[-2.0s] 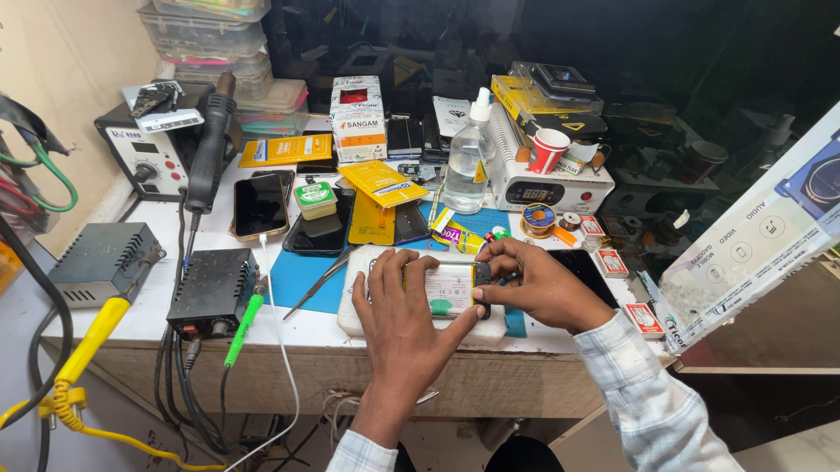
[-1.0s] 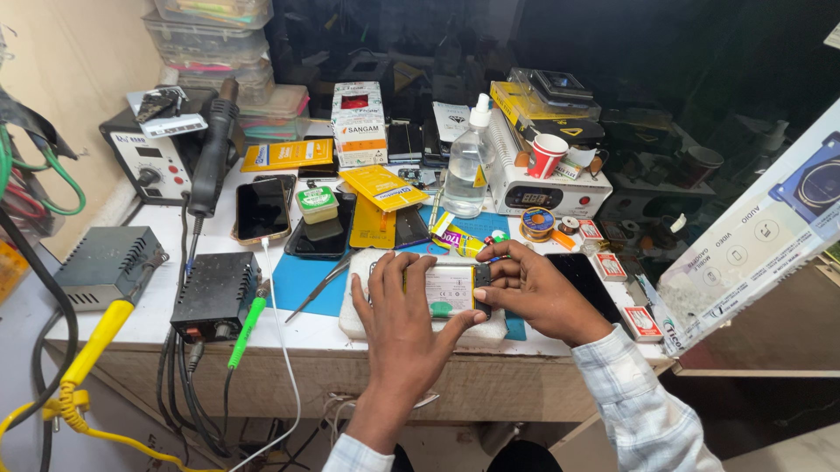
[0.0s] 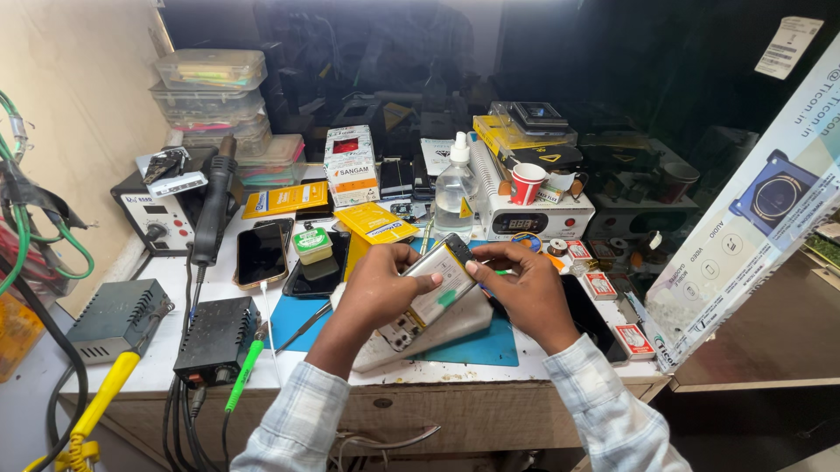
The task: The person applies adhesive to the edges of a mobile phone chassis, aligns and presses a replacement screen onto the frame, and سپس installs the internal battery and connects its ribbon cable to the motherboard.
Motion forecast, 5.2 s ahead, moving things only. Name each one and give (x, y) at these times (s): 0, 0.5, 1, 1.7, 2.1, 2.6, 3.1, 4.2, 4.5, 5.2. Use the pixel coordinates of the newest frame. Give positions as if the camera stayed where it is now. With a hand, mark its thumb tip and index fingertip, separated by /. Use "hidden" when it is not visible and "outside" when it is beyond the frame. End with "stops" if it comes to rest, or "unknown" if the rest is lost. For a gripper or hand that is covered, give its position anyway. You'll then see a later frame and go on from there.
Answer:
small black phone speaker cover: (462, 252) (450, 252) (451, 257) (453, 260) (451, 260) (448, 260) (472, 225) (473, 229) (473, 230) (446, 260)
left hand: (440, 283)/(424, 272) (436, 278)/(430, 276) (435, 285)/(429, 282) (435, 288)/(428, 276) (436, 289)/(428, 251) (436, 289)/(429, 255) (435, 289)/(424, 251) (420, 266)/(432, 278) (420, 263)/(425, 282) (418, 262)/(425, 279)
right hand: (470, 271)/(471, 256) (460, 262)/(463, 247) (453, 262)/(457, 254) (459, 261)/(461, 258) (456, 260)/(456, 258) (444, 267)/(433, 245) (464, 237)/(461, 217) (438, 254)/(443, 254) (465, 235)/(455, 234) (441, 256)/(440, 247)

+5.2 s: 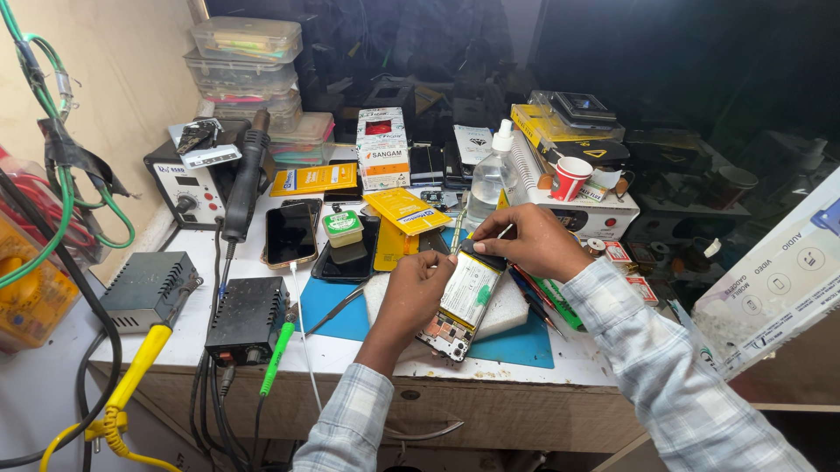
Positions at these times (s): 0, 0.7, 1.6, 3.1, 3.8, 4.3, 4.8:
opened phone chassis with white battery: (462, 303) (462, 303) (448, 311) (470, 310) stops
small black phone speaker cover: (483, 256) (483, 256) (467, 259) (506, 301) (507, 311) (506, 315) hidden
red precision screwdriver: (530, 287) (530, 287) (530, 287) (530, 287) (523, 268) (445, 230) (426, 231)
left hand: (455, 256)/(459, 274) (455, 259)/(457, 273) (444, 248)/(451, 269) (496, 374)/(500, 283) (505, 377)/(497, 290) (498, 330)/(495, 291) (490, 324)/(488, 295)
right hand: (478, 251)/(477, 241) (477, 252)/(477, 243) (457, 256)/(449, 250) (511, 312)/(523, 326) (527, 281)/(539, 278) (441, 239)/(440, 232) (429, 243)/(439, 234)

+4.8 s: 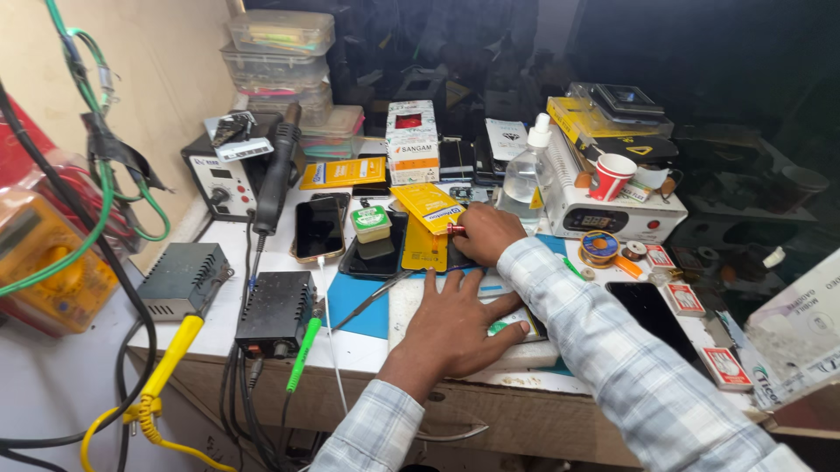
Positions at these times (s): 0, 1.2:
red precision screwdriver: (458, 229) (553, 291)
left hand: (525, 330)/(523, 299) (546, 337)/(528, 296)
right hand: (460, 241)/(471, 233) (543, 304)/(551, 295)

